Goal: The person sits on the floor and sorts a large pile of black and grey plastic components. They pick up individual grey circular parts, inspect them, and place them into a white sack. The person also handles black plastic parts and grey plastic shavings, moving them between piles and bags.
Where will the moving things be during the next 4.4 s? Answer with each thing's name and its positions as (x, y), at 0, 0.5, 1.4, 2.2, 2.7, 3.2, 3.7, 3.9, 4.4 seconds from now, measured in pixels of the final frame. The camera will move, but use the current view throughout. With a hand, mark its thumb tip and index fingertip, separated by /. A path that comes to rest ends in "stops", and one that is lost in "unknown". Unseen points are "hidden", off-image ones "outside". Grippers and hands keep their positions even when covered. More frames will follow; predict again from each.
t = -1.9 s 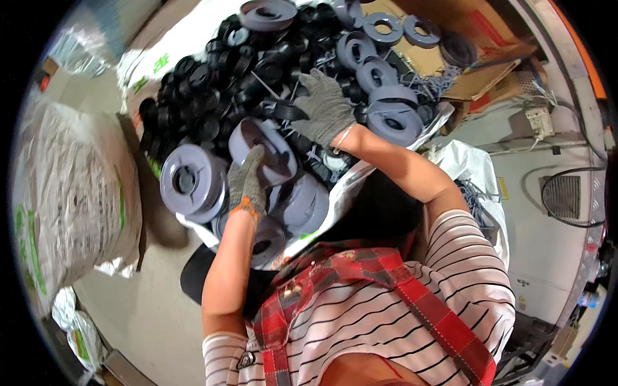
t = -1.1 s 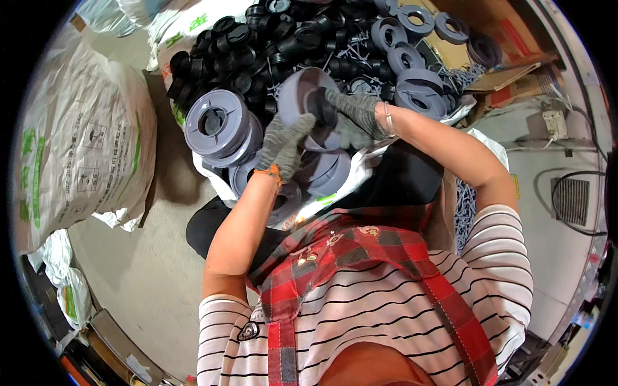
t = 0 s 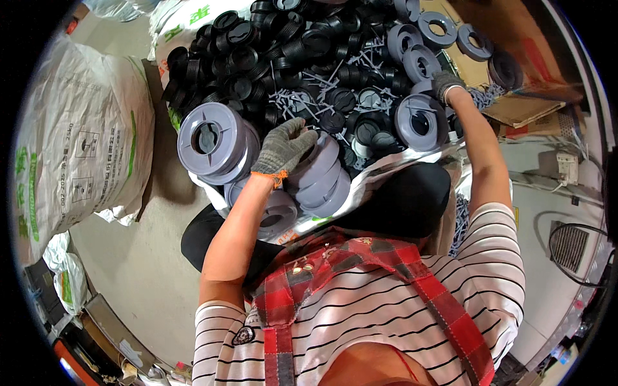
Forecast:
grey plastic ring: (428, 90) (300, 101) (312, 109) (320, 118) (309, 150) (320, 142) stops
grey plastic ring: (421, 121) (421, 121) (421, 121) (421, 121) (398, 92) (288, 81) (302, 97) (311, 107) (319, 120)
black plastic cap: hidden (345, 72) (322, 103) (331, 117) hidden hidden hidden hidden hidden
black plastic cap: hidden hidden hidden hidden hidden (355, 85) (312, 93) (319, 103) (326, 121)
left hand: (314, 136)/(305, 125) (281, 108)/(286, 105) (299, 120)/(302, 115) (317, 138)/(312, 113) (324, 139)/(319, 134) (302, 115)/(273, 84) (288, 104)/(292, 101) (296, 116)/(300, 111) (295, 123)/(298, 113)
right hand: (437, 82)/(433, 70) (336, 68)/(342, 57) (326, 113)/(326, 78) (322, 140)/(323, 109) (397, 121)/(394, 102) (353, 78)/(358, 71) (311, 101)/(314, 67) (323, 127)/(312, 79) (342, 137)/(308, 105)

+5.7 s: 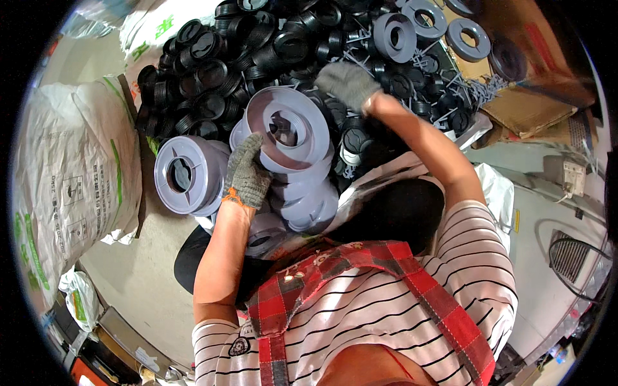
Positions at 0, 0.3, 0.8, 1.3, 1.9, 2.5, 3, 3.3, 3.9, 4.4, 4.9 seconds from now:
grey plastic ring: (287, 128) (280, 127) (302, 128) (302, 146) (287, 123) (247, 98) stops
grey plastic ring: (394, 37) (394, 37) (394, 37) (394, 37) (394, 37) (370, 46) (281, 128) (279, 129) (304, 141) (306, 138) (310, 138)
black plastic cap: hidden (368, 85) (305, 132) (307, 157) (303, 117) (239, 99) stops
black plastic cap: hidden hidden hidden hidden hidden hidden hidden (361, 64) (317, 131) (321, 126) (321, 137)
left hand: (256, 135)/(263, 128) (262, 131)/(271, 125) (286, 157)/(290, 136) (289, 177)/(286, 153) (297, 156)/(278, 125) (282, 141)/(277, 118) (276, 137)/(283, 137) (280, 138)/(285, 135) (290, 154)/(295, 143) (300, 166)/(305, 149) (285, 164)/(289, 152)
right hand: (329, 92)/(329, 83) (369, 85)/(371, 75) (313, 150)/(305, 107) (317, 170)/(287, 138) (307, 152)/(301, 124) (357, 74)/(370, 48) (356, 57)/(357, 42) (362, 67)/(365, 57) (323, 166)/(302, 111) (324, 159)/(300, 116) (332, 167)/(292, 128)

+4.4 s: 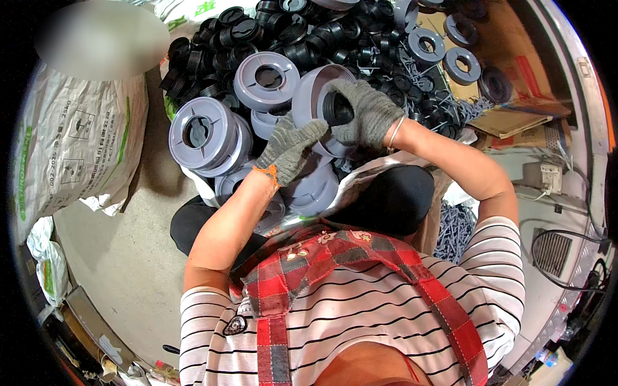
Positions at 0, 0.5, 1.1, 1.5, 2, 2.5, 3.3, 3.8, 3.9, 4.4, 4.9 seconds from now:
grey plastic ring: (327, 110) (327, 115) (261, 74) (250, 73) stops
grey plastic ring: (426, 46) (426, 46) (426, 46) (426, 46) (418, 62) (333, 129) (322, 107) (319, 128) (308, 129) (272, 121) (276, 127)
grey plastic ring: (462, 66) (462, 66) (462, 66) (461, 63) (453, 83) (370, 152) (370, 152) (370, 152) (370, 152) (370, 152) (355, 140)
black plastic cap: (337, 108) (335, 118) (247, 70) stops
black plastic cap: hidden hidden hidden hidden hidden hidden (332, 104) (328, 122) (322, 128) (272, 116) (273, 123)
left hand: (322, 127)/(324, 120) (306, 128)/(311, 121) (291, 111)/(263, 66) (286, 124)/(284, 87) (312, 139)/(326, 111) (320, 154)/(316, 127) (303, 139)/(308, 121) (303, 148)/(308, 131) (305, 145)/(311, 125) (301, 158)/(295, 113) (350, 168)/(351, 135)
right hand: (340, 130)/(327, 91) (345, 138)/(318, 100) (367, 67)/(378, 59) (432, 50)/(454, 56) (422, 70)/(435, 71) (380, 97)/(382, 102) (339, 125)/(336, 94) (324, 145)/(322, 114) (316, 136)/(326, 136) (368, 123)/(389, 112) (359, 105)/(370, 92)

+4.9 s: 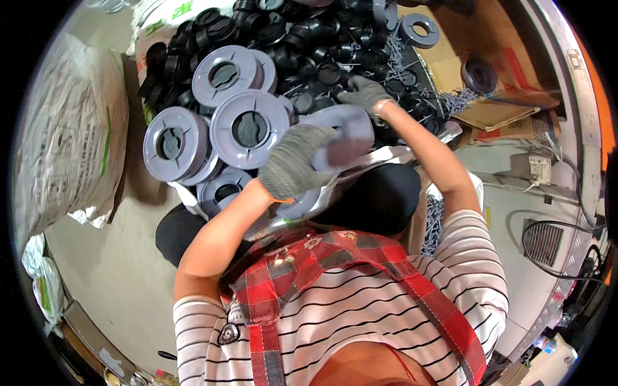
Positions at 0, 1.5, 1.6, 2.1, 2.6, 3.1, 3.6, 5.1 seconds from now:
grey plastic ring: (335, 138) (307, 127) (296, 112) (230, 82) (220, 87) (224, 81) stops
grey plastic ring: (479, 75) (479, 75) (479, 75) (479, 75) (476, 73) (444, 69) (367, 121) hidden
grey plastic ring: (420, 30) (420, 30) (420, 30) (420, 30) (420, 30) (408, 36) (328, 110) (308, 145)
black plastic cap: (350, 85) (311, 138) (304, 117) (223, 80) (209, 84) (214, 81) (220, 82) (220, 82)
left hand: (330, 169)/(329, 134) (286, 157)/(285, 136) (294, 147)/(289, 121) (261, 125)/(248, 78) (243, 111)/(237, 76) (249, 114)/(244, 77) (317, 140)/(308, 126) (290, 154)/(296, 136)
right hand: (338, 102)/(349, 88) (321, 158)/(293, 129) (299, 133)/(304, 121) (374, 49)/(383, 52) (442, 55)/(468, 60) (410, 41)/(425, 50) (348, 94)/(348, 97) (365, 137)/(367, 126)

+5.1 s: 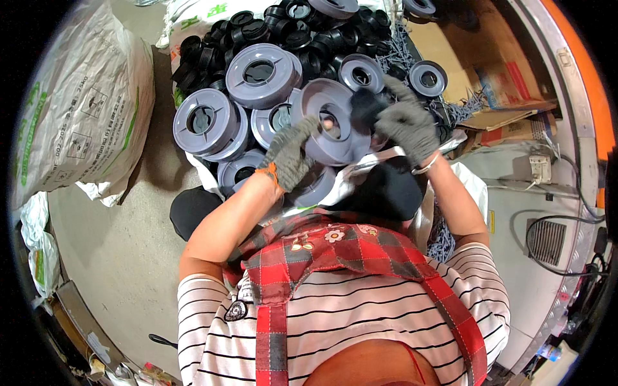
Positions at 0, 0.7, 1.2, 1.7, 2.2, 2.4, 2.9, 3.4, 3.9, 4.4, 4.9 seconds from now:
grey plastic ring: hidden hidden (354, 128) (369, 130) stops
grey plastic ring: (333, 122) (320, 122) (290, 96) (276, 109) stops
grey plastic ring: (361, 74) (361, 74) (361, 74) (360, 74) (358, 90) (363, 109) (361, 151) (359, 146) (343, 130) (333, 119) (337, 163)
black plastic cap: (367, 110) (334, 117) (275, 86) (277, 109) stops
black plastic cap: hidden hidden hidden hidden hidden (407, 122) (368, 141) (367, 149) (352, 129) (344, 119) (342, 158)
left hand: (316, 131)/(321, 119) (316, 140)/(316, 127) (312, 145)/(297, 95) (319, 135)/(323, 103) (352, 98)/(353, 102) (364, 112)/(365, 113) (345, 164)/(348, 150) (337, 160)/(340, 143) (339, 144)/(342, 127) (352, 148)/(347, 128) (331, 198)/(351, 165)
right hand: (381, 124)/(383, 114) (330, 144)/(329, 105) (353, 127)/(354, 116) (381, 96)/(374, 86) (377, 130)/(373, 122) (406, 127)/(403, 114) (364, 167)/(369, 116) (366, 170)/(354, 135) (356, 156)/(349, 111) (350, 143)/(349, 124) (373, 114)/(386, 103)

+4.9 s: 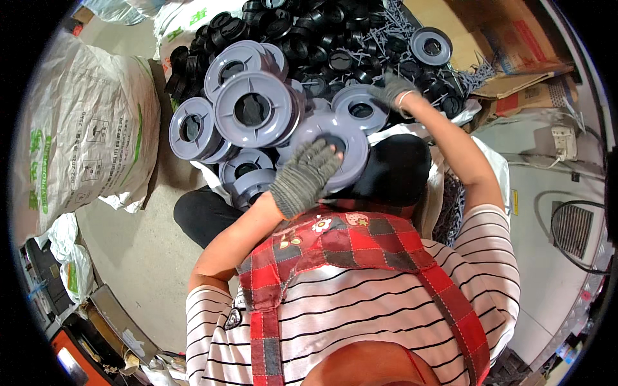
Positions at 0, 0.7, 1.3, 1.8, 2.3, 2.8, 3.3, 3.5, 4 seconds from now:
grey plastic ring: (360, 109) (341, 97) (337, 93) (342, 112) (348, 125) (338, 104) (356, 108) stops
grey plastic ring: (328, 152) (327, 175) stops
black plastic cap: (330, 147) (327, 173) stops
black plastic cap: hidden hidden (378, 72) (352, 111) (358, 122) (347, 101) (351, 107) stops
left hand: (325, 188)/(338, 153) (329, 87)/(335, 94) (341, 93)/(339, 91) (329, 128)/(332, 122) (330, 129)/(336, 122) (352, 118)/(349, 103) (354, 92)/(333, 51) outside/(296, 1) outside
right hand: (367, 93)/(383, 79) (376, 66)/(382, 56) (383, 61)/(383, 53) (364, 134)/(346, 88) (368, 144)/(358, 99) (356, 115)/(364, 108) (380, 63)/(396, 51) (388, 49)/(398, 35) (380, 60)/(382, 57)

